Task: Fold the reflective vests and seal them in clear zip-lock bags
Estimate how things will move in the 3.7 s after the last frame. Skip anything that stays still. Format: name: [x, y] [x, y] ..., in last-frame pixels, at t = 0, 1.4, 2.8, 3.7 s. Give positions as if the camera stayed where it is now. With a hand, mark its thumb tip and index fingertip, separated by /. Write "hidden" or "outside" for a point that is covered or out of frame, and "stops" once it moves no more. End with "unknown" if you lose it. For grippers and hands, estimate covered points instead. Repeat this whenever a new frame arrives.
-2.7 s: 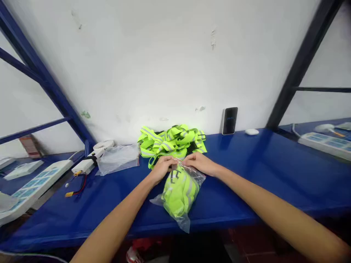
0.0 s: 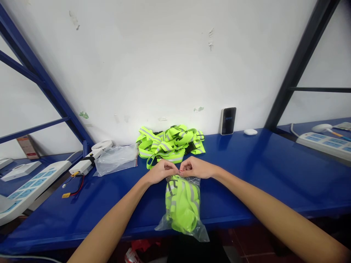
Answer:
reflective vest in clear zip-lock bag: [183, 205] [184, 211] [179, 209] [180, 213]
right hand: [180, 177]/[183, 178] [182, 177]/[183, 180] [182, 169]/[188, 176] [185, 177]/[186, 181]

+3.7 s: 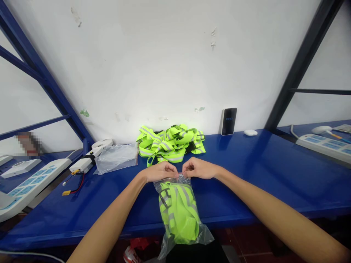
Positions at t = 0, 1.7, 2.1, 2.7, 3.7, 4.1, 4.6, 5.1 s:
reflective vest in clear zip-lock bag: [180, 212] [222, 183] [244, 169] [273, 151] stops
neon yellow reflective strap vest: hidden hidden hidden [169, 147] [176, 143] [175, 135] [170, 142] [169, 153]
left hand: [180, 177]/[179, 181] [177, 171]/[168, 179] [179, 171]/[170, 179] [166, 161]/[166, 150] [158, 152]/[159, 140] [163, 158]/[166, 147] [177, 169]/[172, 148] [157, 152]/[165, 152]
right hand: [185, 177]/[186, 180] [225, 168]/[236, 173] unknown

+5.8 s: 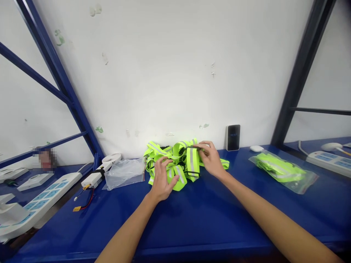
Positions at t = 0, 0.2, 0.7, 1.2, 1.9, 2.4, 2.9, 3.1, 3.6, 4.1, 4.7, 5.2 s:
neon yellow reflective strap vest: [184, 165] [184, 168] [180, 176] [182, 177] [190, 178] [189, 179] [177, 178] [180, 182] [180, 176] [189, 175] [181, 174] [187, 175]
left hand: [177, 174]/[172, 162] [183, 177]/[177, 159] [183, 183]/[176, 157] [179, 178]/[183, 165] [192, 189]/[189, 169] [191, 189]/[184, 170] [174, 169]/[169, 161] [173, 171]/[172, 166] [177, 174]/[169, 155] [186, 183]/[187, 167] [184, 175]/[173, 158] unknown
right hand: [201, 150]/[193, 146] [197, 156]/[194, 154] [190, 173]/[186, 164] [185, 186]/[184, 154] [186, 183]/[183, 169] [188, 180]/[184, 170] [180, 180]/[176, 165] [186, 165]/[177, 160] [188, 171]/[184, 159] [195, 158]/[194, 145] [194, 162]/[186, 153] [199, 157]/[196, 145]

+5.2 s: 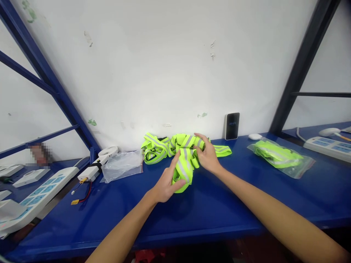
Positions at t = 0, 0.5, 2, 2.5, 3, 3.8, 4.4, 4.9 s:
neon yellow reflective strap vest: [184, 165] [190, 176] [183, 175] [179, 179] [173, 178] [169, 177] [164, 170] [172, 177]
right hand: [197, 147]/[194, 135] [193, 155]/[188, 144] [192, 168]/[184, 155] [191, 165]/[177, 164] [183, 165]/[175, 149] [180, 181]/[171, 170] [187, 169]/[180, 167] [176, 182]/[176, 180]

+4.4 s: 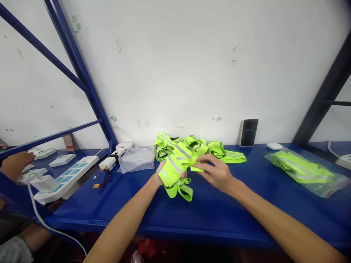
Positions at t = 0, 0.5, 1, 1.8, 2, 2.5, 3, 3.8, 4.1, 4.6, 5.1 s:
neon yellow reflective strap vest: [177, 167] [184, 175] [191, 178] [196, 164] [199, 159] [202, 155] [199, 157] [194, 170] [189, 180] [187, 184] [181, 183]
left hand: [175, 155]/[191, 163] [185, 162]/[194, 166] [194, 170]/[197, 166] [192, 168]/[189, 153] [199, 172]/[192, 152] [201, 170]/[200, 167] [195, 165]/[193, 153] [185, 165]/[186, 171] [186, 165]/[184, 172] [188, 172]/[190, 175] [186, 173]/[189, 174]
right hand: [200, 169]/[193, 166] [188, 180]/[188, 178] [191, 168]/[192, 161] [203, 151]/[211, 155] [208, 147]/[211, 148] [215, 142]/[219, 144] [205, 152]/[211, 154] [196, 162]/[192, 159] [192, 175]/[189, 176] [190, 193]/[187, 188] [189, 186]/[179, 187]

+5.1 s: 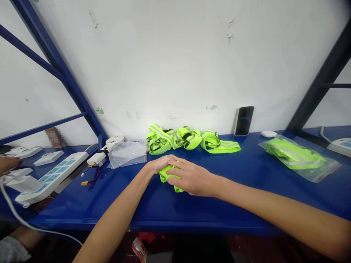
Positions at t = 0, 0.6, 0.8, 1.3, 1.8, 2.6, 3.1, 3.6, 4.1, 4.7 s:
neon yellow reflective strap vest: [172, 176] [187, 155] [189, 152] [186, 156] [193, 152] [191, 155] [190, 158] [187, 161] [180, 157] [176, 159]
clear zip-lock bag: [128, 153] [126, 153] [128, 151] [159, 143] [162, 145] [162, 150] [162, 154] [160, 158] [160, 158] [166, 157]
left hand: [177, 166]/[181, 167] [148, 147]/[144, 140] [142, 144]/[141, 142] [165, 147]/[170, 143] [180, 157]/[183, 144] [185, 164]/[188, 144] [187, 163]/[188, 147] [186, 167]/[189, 148] [183, 165]/[183, 145] [184, 164]/[188, 146]
right hand: [180, 179]/[170, 181] [190, 157]/[191, 150] [195, 152]/[197, 147] [192, 153]/[195, 145] [194, 149]/[199, 143] [190, 152]/[195, 145] [193, 155]/[189, 146] [187, 155]/[192, 154] [188, 162]/[184, 149] [185, 158]/[184, 154]

